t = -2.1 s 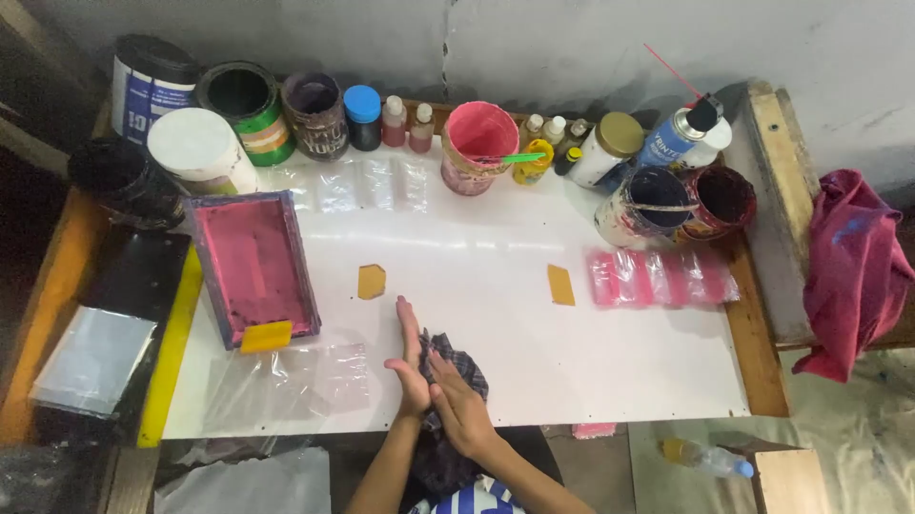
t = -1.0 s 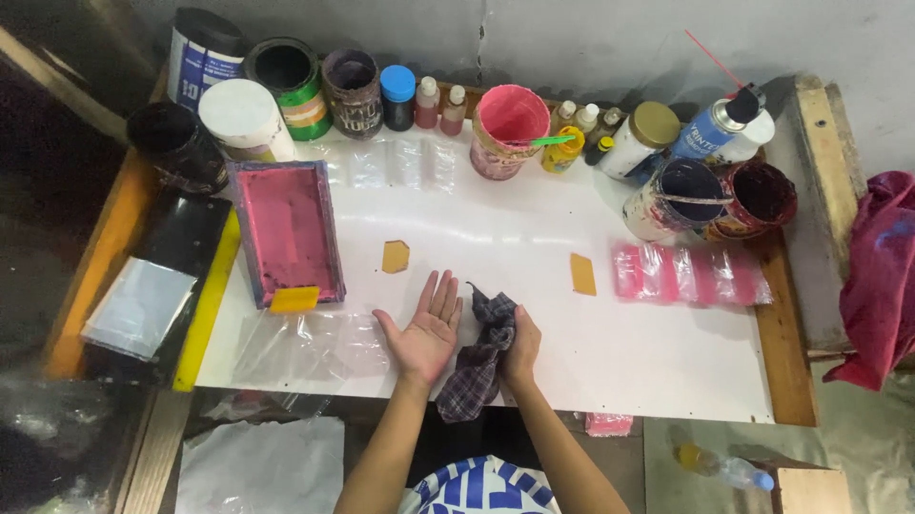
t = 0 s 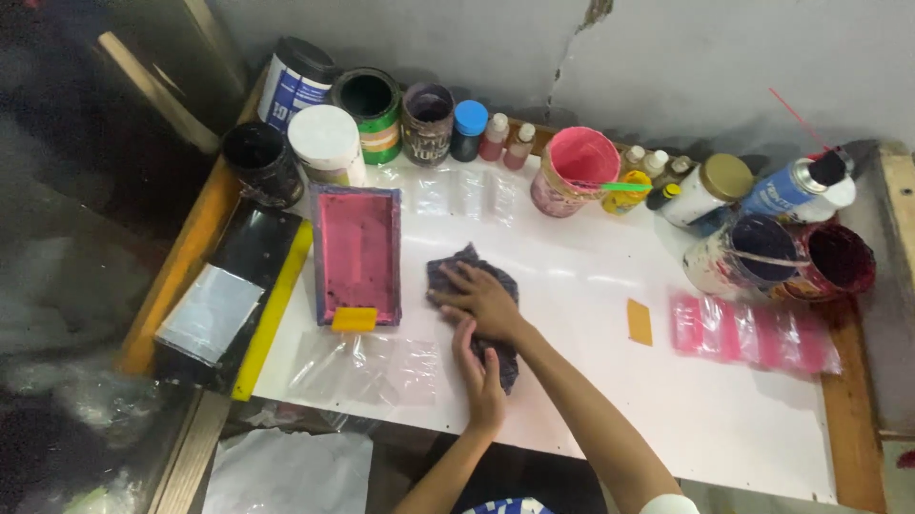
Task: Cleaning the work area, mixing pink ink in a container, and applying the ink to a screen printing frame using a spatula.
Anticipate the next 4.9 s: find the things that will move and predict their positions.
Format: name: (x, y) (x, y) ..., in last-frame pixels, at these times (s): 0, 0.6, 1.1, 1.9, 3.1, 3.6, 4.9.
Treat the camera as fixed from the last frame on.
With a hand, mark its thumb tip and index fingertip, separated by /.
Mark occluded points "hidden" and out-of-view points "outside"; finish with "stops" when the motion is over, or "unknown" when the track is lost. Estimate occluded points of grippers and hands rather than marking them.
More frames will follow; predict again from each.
dark plaid rag: (478, 306) (454, 282) (473, 277) (629, 278) (728, 420) (741, 400) (741, 400)
pink ink container: (575, 171) (575, 171) (575, 171) (575, 171) (575, 171) (575, 171) (575, 287)
green-handled spatula: (609, 187) (609, 187) (609, 187) (609, 187) (609, 187) (609, 187) (600, 333)
left hand: (489, 351)/(472, 322) (479, 351)/(462, 325) (482, 349)/(463, 323) (503, 347)/(491, 325) (524, 337)/(522, 327) (570, 236)/(539, 212) (520, 262)/(563, 248)
right hand: (446, 316)/(430, 292) (421, 294)/(404, 283) (442, 271)/(434, 251) (608, 246)/(623, 226) (738, 387)/(767, 378) (580, 268)/(589, 249) (597, 260)/(588, 256)

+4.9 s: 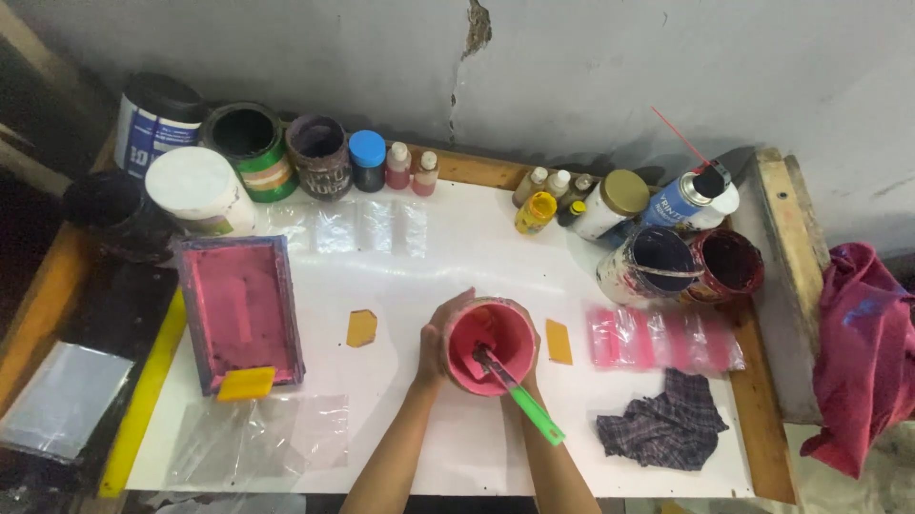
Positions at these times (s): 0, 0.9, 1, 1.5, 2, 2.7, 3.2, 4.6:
pink ink container: (489, 344) (523, 346) (517, 343) (506, 345) (470, 328) (475, 341) (481, 337) (494, 353)
green-handled spatula: (518, 393) (563, 378) (555, 379) (526, 406) (504, 377) (509, 403) (504, 420) (497, 431)
left hand: (428, 325)/(476, 299) (523, 381)/(512, 308) (518, 377)/(500, 309) (509, 371)/(483, 303) (498, 358)/(461, 289) (501, 363)/(454, 306) (498, 359)/(454, 306) (507, 379)/(473, 321)
right hand: (514, 306)/(506, 301) (557, 362)/(564, 347) (562, 366)/(570, 348) (495, 343)/(517, 315) (509, 389)/(542, 350) (505, 403)/(506, 388) (498, 412)/(499, 391) (503, 430)/(488, 416)

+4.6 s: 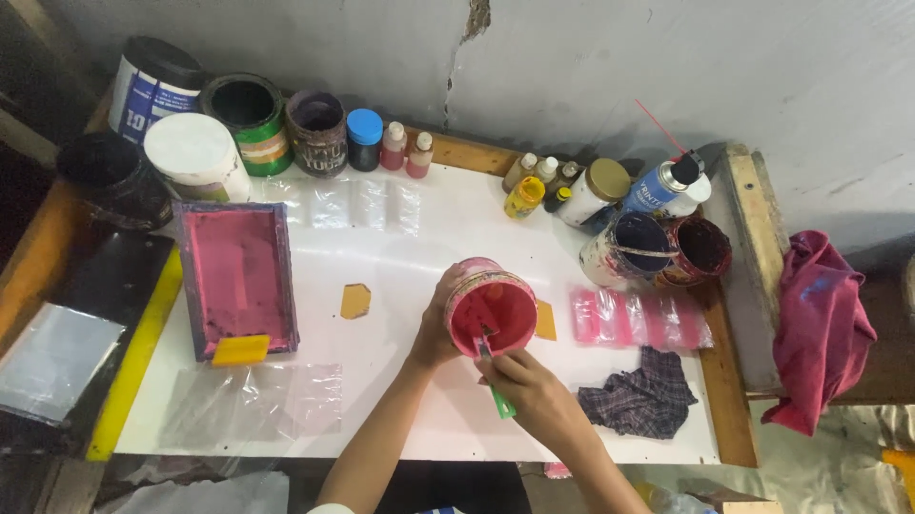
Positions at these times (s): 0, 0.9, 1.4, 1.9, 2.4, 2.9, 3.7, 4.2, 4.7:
green-handled spatula: (492, 373) (509, 364) (522, 352) (534, 354) (527, 375) (522, 378) (542, 371) (527, 377) (517, 366)
left hand: (498, 336)/(468, 279) (501, 330)/(469, 285) (500, 325)/(468, 283) (503, 334)/(459, 273) (492, 325)/(461, 285) (486, 322)/(453, 293) (486, 317)/(453, 289) (500, 327)/(468, 298) (492, 325)/(461, 293)
right hand: (495, 379)/(481, 365) (501, 365)/(500, 342) (518, 344)/(513, 338) (550, 358)/(539, 345) (528, 383)/(524, 362) (526, 378)/(519, 367) (539, 381)/(542, 368) (522, 382)/(522, 365) (514, 369)/(511, 354)

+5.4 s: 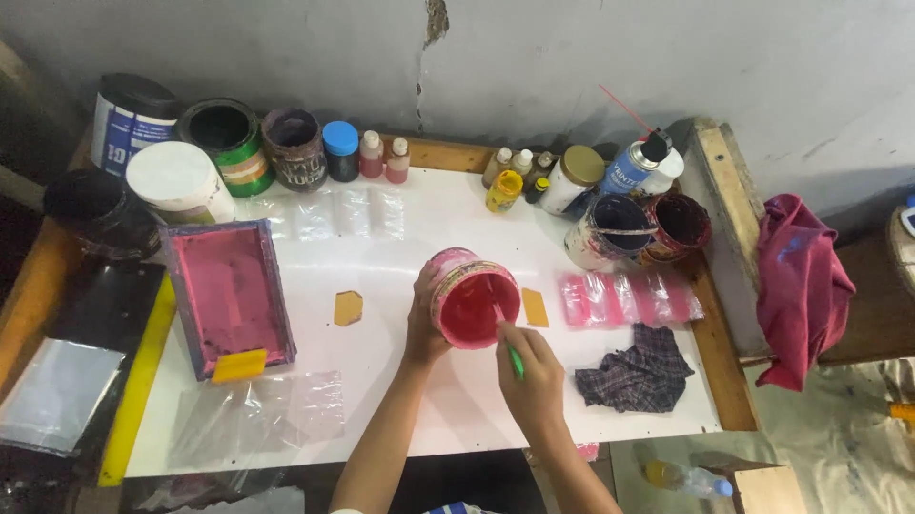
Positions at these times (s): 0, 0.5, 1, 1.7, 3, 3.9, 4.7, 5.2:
pink ink container: (472, 298) (475, 299) (472, 296) (468, 298) (473, 296) (473, 300) (477, 309) (503, 325)
green-handled spatula: (506, 336) (484, 329) (467, 331) (468, 355) (500, 338) (479, 341) (504, 342) (533, 280)
left hand: (484, 325)/(442, 275) (485, 323)/(446, 276) (482, 319)/(445, 271) (481, 328)/(435, 274) (494, 330)/(457, 270) (490, 334)/(453, 270) (506, 339)/(459, 269) (512, 365)/(495, 287)
right hand: (498, 341)/(498, 326) (480, 328)/(476, 315) (466, 334)/(462, 308) (460, 363)/(457, 340) (497, 338)/(492, 316) (474, 339)/(474, 309) (505, 351)/(491, 342) (517, 277)/(517, 270)

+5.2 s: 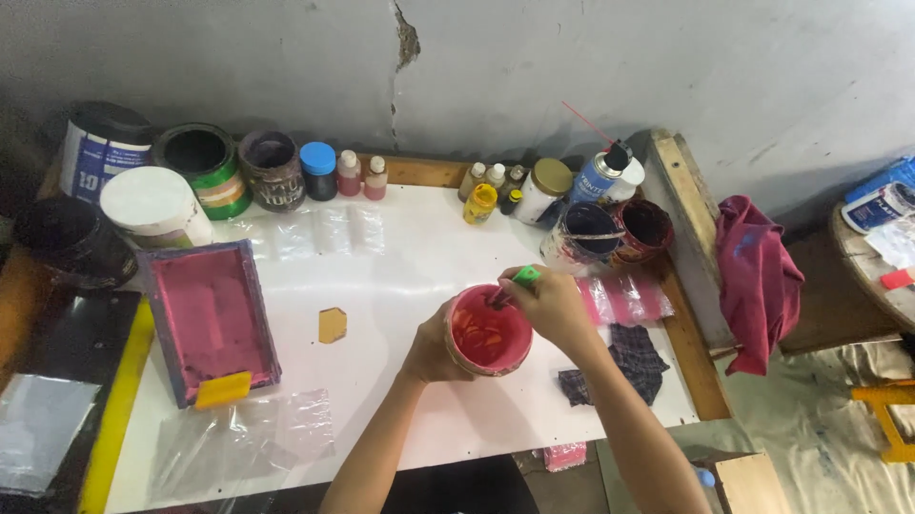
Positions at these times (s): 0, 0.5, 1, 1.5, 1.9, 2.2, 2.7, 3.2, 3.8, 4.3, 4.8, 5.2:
pink ink container: (488, 331) (490, 339) (477, 331) (484, 331) (452, 315) (445, 312) (443, 310) (442, 309) (446, 311) (444, 304) (449, 307) (450, 308)
green-handled spatula: (513, 286) (483, 311) (516, 315) (489, 359) (489, 341) (468, 364) (470, 369) (461, 378) (474, 373) (500, 356) (493, 345) (482, 339)
left hand: (498, 370)/(478, 294) (493, 383)/(477, 303) (499, 370)/(460, 282) (503, 362)/(467, 286) (467, 338)/(425, 282) (463, 339)/(410, 293) (438, 318)/(411, 297) (448, 328)/(407, 298) (446, 324)/(415, 298) (445, 319)/(413, 295) (467, 332)/(426, 286) (467, 326)/(428, 286)
right hand: (498, 283)/(497, 277) (482, 317)/(468, 312) (509, 325)/(494, 311) (492, 362)/(473, 355) (476, 346)/(479, 326) (462, 369)/(461, 358) (464, 379)/(460, 364) (455, 393)/(450, 371) (466, 380)/(460, 361) (495, 366)/(491, 345) (489, 356)/(488, 334) (476, 344)/(467, 330)

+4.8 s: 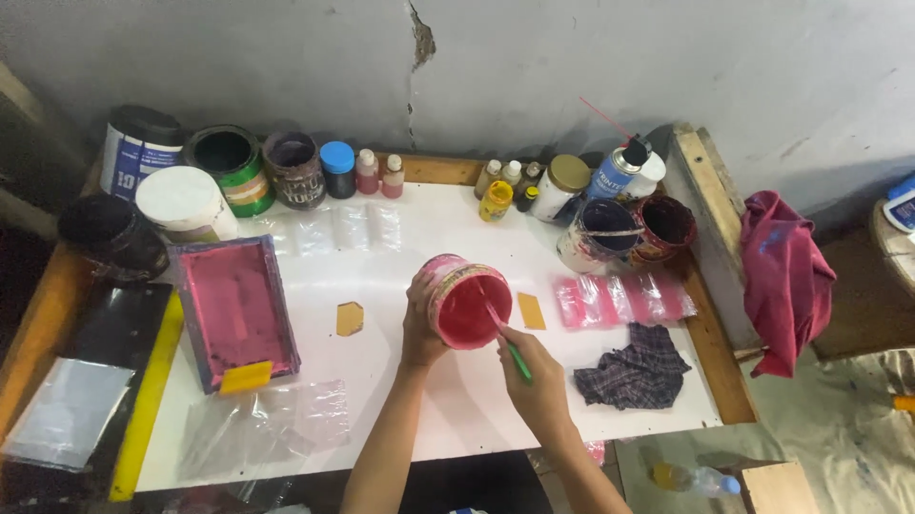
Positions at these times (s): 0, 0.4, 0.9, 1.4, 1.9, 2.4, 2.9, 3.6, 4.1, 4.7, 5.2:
dark plaid rag: (635, 373) (635, 373) (635, 373) (635, 373) (635, 373) (635, 373) (635, 373) (635, 373) (644, 364) (600, 388) (521, 346)
pink ink container: (463, 301) (464, 302) (468, 305) (469, 305) (471, 305) (469, 304) (471, 307) (471, 303) (453, 250) (448, 194) (448, 194)
green-handled spatula: (505, 338) (494, 333) (487, 331) (492, 342) (490, 338) (489, 356) (482, 353) (482, 350) (472, 261) (441, 193) (441, 193)
left hand: (481, 327)/(440, 281) (481, 321)/(442, 280) (488, 324)/(440, 277) (491, 325)/(444, 276) (489, 332)/(445, 284) (485, 344)/(441, 286) (480, 351)/(443, 286) (491, 327)/(460, 274) (483, 277)/(435, 232) (482, 281)/(458, 250) (466, 321)/(467, 312)
right hand: (501, 350)/(500, 328) (488, 338)/(480, 324) (484, 336)/(478, 324) (493, 352)/(479, 340) (502, 353)/(483, 323) (475, 358)/(470, 347) (477, 357)/(475, 339) (471, 355)/(473, 339) (580, 366)/(611, 353) (547, 400)/(544, 397) (467, 331)/(471, 340)

